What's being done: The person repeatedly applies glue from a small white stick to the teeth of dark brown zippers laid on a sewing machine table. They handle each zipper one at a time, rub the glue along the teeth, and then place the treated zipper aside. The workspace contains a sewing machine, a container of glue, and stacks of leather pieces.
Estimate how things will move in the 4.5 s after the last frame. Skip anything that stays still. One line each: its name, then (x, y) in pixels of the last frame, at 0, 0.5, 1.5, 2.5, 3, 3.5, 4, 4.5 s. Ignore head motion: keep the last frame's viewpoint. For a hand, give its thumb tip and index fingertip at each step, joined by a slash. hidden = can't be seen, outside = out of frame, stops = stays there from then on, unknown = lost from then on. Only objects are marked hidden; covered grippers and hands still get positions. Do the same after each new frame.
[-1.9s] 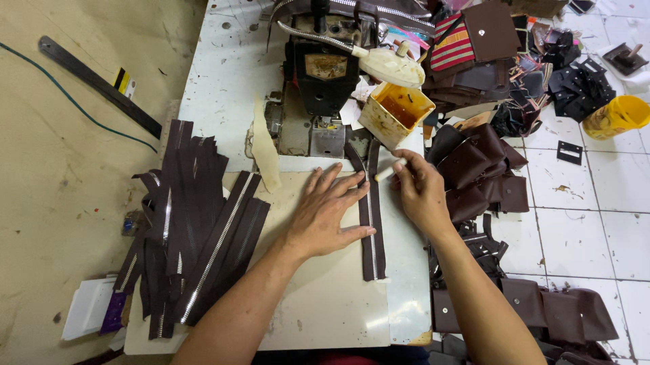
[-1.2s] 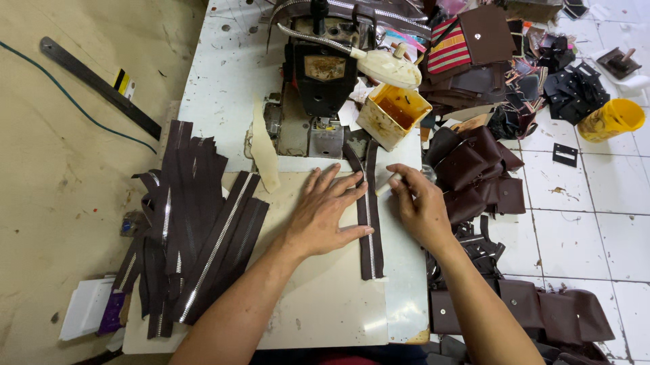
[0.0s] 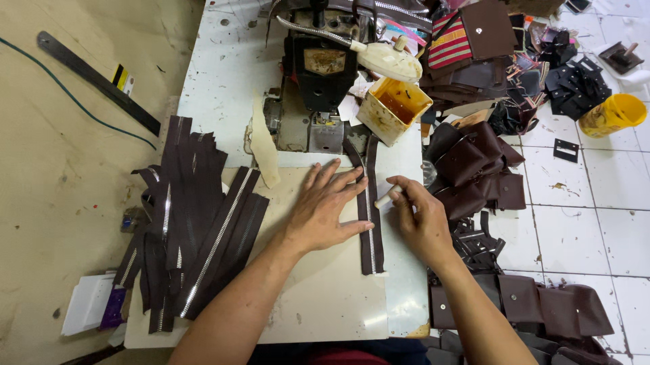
small white glue stick: (387, 198) (388, 215) hidden (406, 210) (393, 201) (393, 225) (407, 238) (397, 245)
left hand: (370, 229)/(366, 181) (368, 229)/(366, 181) (373, 227)/(367, 181) (371, 245)/(365, 183) stops
right hand: (393, 192)/(388, 180) (392, 210)/(385, 203) (396, 96)/(394, 80) (413, 205)/(408, 191) (398, 196)/(394, 184) (395, 219)/(391, 213) (413, 236)/(408, 227) (403, 241)/(399, 234)

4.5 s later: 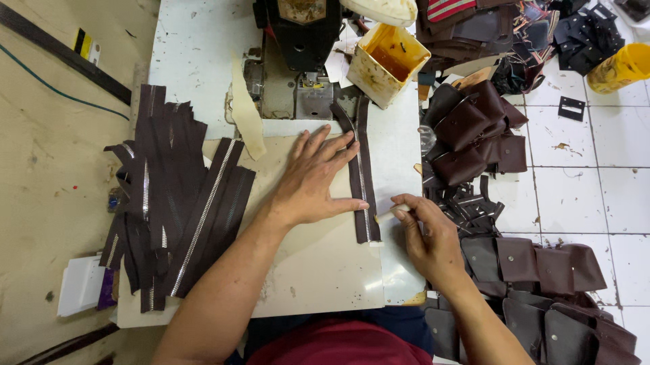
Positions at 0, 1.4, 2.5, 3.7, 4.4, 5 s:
small white glue stick: (391, 213) hidden (408, 192) (416, 191) (436, 187) (451, 230)
dark brown zipper with split end: (363, 172) (363, 172) (363, 172) (359, 173) (352, 210) (364, 237)
left hand: (364, 210)/(357, 147) (365, 208)/(357, 144) (359, 206)/(352, 142) (348, 172)/(339, 182) (342, 224)/(332, 218) (359, 203)/(364, 208)
right hand: (398, 209)/(393, 201) (414, 227)/(397, 213) (427, 194)/(419, 187) (439, 194)/(428, 192) (460, 191)/(447, 185) (480, 235)/(463, 223)

